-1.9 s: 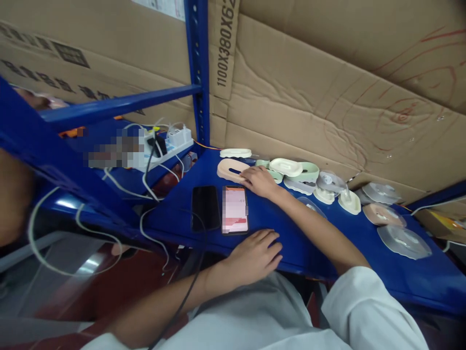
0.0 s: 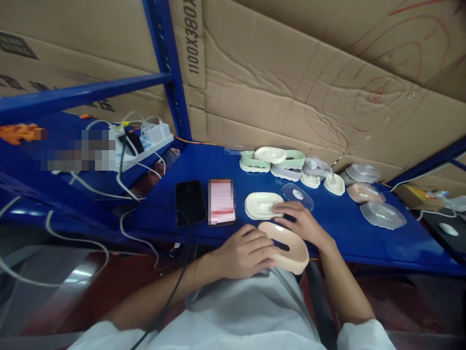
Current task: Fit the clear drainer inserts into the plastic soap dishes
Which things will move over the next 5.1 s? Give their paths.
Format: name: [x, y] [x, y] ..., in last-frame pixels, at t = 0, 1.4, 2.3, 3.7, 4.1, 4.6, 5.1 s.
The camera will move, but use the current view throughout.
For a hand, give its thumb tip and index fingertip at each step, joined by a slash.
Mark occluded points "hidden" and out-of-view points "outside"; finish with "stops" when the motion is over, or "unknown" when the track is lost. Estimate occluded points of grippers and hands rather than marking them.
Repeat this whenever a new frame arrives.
peach slotted soap dish: [285, 247] [269, 200] [276, 204] [290, 219] [287, 215] [286, 216] [314, 208]
cream soap dish base: [263, 205] [269, 212] [275, 215] [288, 231] [284, 227] [284, 228] hidden
clear oval plastic insert: [297, 196] [297, 196] [299, 198] [300, 193] [287, 212] [286, 213] [314, 206]
left hand: [275, 263]/[276, 254] [265, 215]/[266, 210] [266, 219]/[271, 208] [272, 230]/[276, 219] [274, 227]/[283, 207] [274, 228]/[280, 208] [271, 227]/[278, 215]
right hand: [277, 218]/[271, 210] [282, 218]/[273, 207] [299, 209]/[303, 194] [297, 208]/[298, 190] [287, 233]/[281, 211] [285, 235]/[285, 211] [315, 222]/[309, 202]

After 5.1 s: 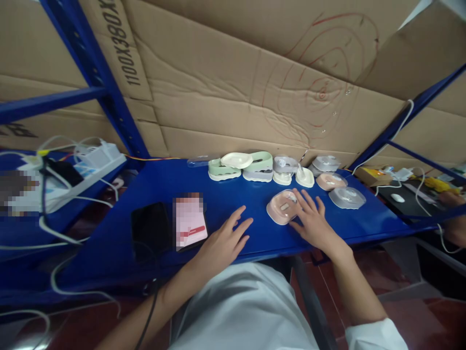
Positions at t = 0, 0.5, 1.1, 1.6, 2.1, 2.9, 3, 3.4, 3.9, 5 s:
peach slotted soap dish: [283, 207] [308, 231] [340, 175] [331, 175] [329, 174] [336, 176] stops
clear oval plastic insert: [284, 204] [308, 228] [340, 172] [331, 172] [329, 171] [336, 173] stops
cream soap dish base: [237, 159] [237, 159] [237, 159] [237, 159] [237, 159] [248, 159] [249, 179] [252, 219] stops
left hand: [246, 235]/[252, 220] [248, 237]/[252, 227] [247, 237]/[251, 230] [248, 237]/[251, 231] [249, 238]/[251, 232] [248, 236]/[253, 222] [248, 235]/[254, 215] [246, 235]/[247, 233] [246, 237]/[246, 235] [247, 236]/[244, 235]
right hand: [290, 219]/[282, 200] [300, 249]/[307, 225] [337, 175]/[345, 164] [324, 176]/[336, 162] [315, 171]/[323, 159] [252, 176]/[249, 171] [259, 194]/[253, 188] [240, 175]/[233, 171] [207, 163]/[204, 151] [228, 169]/[228, 167]

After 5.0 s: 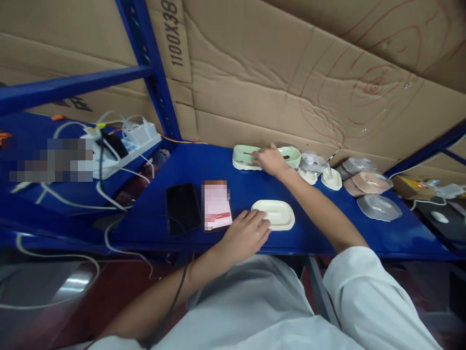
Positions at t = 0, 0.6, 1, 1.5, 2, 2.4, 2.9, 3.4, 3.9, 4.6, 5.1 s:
cream soap dish base: [273, 215] [278, 224] [278, 224] [278, 225] [278, 224] [283, 229] hidden hidden hidden hidden hidden
green slotted soap dish: [247, 156] [276, 208] [278, 211] [278, 213] [278, 212] [283, 217] [278, 215] [324, 236] [388, 206] [385, 201] [395, 205]
clear oval plastic insert: hidden [309, 195] [309, 195] [309, 195] [304, 193] [285, 213] [279, 211] [325, 233] [389, 203] [387, 198] [396, 202]
left hand: [269, 230]/[266, 228] [272, 228]/[274, 217] [271, 228]/[271, 220] [271, 229]/[271, 220] [270, 229]/[272, 220] [270, 228]/[277, 206] [270, 229]/[273, 206] [272, 235]/[279, 221] [272, 235]/[277, 227] [273, 236]/[276, 226] [275, 237]/[275, 230]
right hand: [254, 161]/[254, 158] [288, 227]/[278, 218] [286, 232]/[277, 223] [289, 168]/[284, 157] [298, 198]/[296, 182] [291, 226]/[287, 207] [279, 229]/[274, 209] [324, 254]/[326, 232] [389, 215]/[399, 202] [395, 209]/[397, 198] [351, 201]/[356, 187]

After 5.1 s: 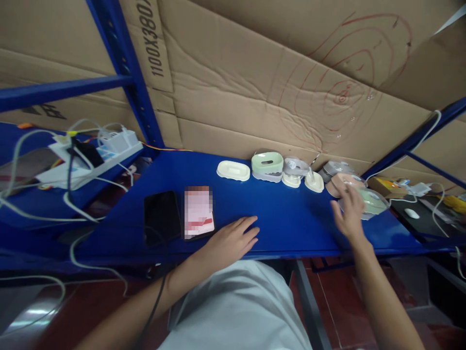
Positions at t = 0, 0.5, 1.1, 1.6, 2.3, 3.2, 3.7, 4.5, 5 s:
cream soap dish base: [233, 170] [233, 173] [238, 188] [238, 188] [238, 188] [241, 211] [247, 221] [253, 224] [253, 225]
green slotted soap dish: [267, 162] [267, 162] [265, 163] [260, 164] [241, 182] [242, 202] [247, 210] [251, 213] [251, 214]
gray slotted soap dish: [267, 174] [267, 174] [267, 174] [267, 174] [267, 174] [267, 174] [263, 170] [237, 166] [240, 164]
left hand: [257, 241]/[258, 234] [257, 242]/[257, 235] [256, 240]/[259, 228] [255, 240]/[257, 231] [256, 241]/[256, 233] [255, 237]/[259, 227] [253, 234]/[260, 222] stops
right hand: [330, 201]/[334, 188] [239, 190]/[237, 178] [268, 175]/[264, 161] [258, 180]/[254, 172] [241, 194]/[234, 184] [251, 183]/[246, 181] [267, 178]/[264, 168] [240, 175]/[236, 168] [250, 169]/[248, 155]

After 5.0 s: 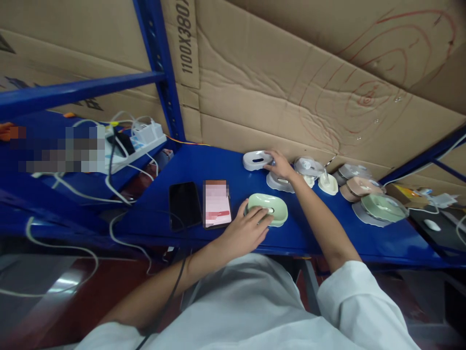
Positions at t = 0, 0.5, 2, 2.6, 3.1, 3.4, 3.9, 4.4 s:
green slotted soap dish: [267, 209] [270, 212] [285, 216] [285, 212] [279, 215] [288, 215] [341, 209] [344, 200]
clear oval plastic insert: [280, 157] [279, 155] [292, 211] [291, 207] [284, 211] [294, 211] [342, 207] [345, 198]
left hand: [267, 228]/[274, 220] [267, 228]/[274, 219] [271, 232]/[274, 213] [270, 229]/[272, 210] [271, 228]/[273, 210] [271, 230]/[272, 205] [268, 230]/[271, 214] [268, 230]/[269, 219]
right hand: [265, 167]/[264, 152] [272, 155]/[272, 156] [283, 233]/[285, 205] [283, 229]/[293, 200] [273, 234]/[269, 200] [280, 234]/[277, 199] [333, 222]/[333, 204] unknown

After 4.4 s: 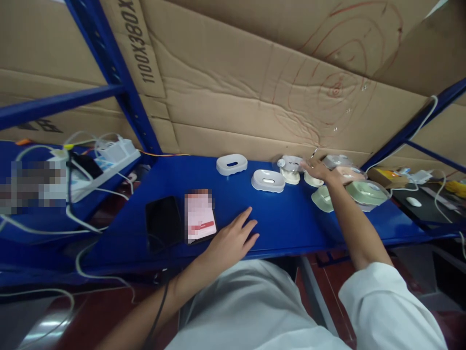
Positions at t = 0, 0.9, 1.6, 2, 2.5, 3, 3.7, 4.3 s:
green slotted soap dish: [324, 198] [324, 198] [324, 198] [312, 180] [305, 170] stops
clear oval plastic insert: [324, 195] [324, 195] [324, 195] [313, 177] [306, 167] stops
cream soap dish base: [307, 177] [300, 176] [289, 172] [289, 170] [289, 170] [287, 171] [284, 216] [301, 200]

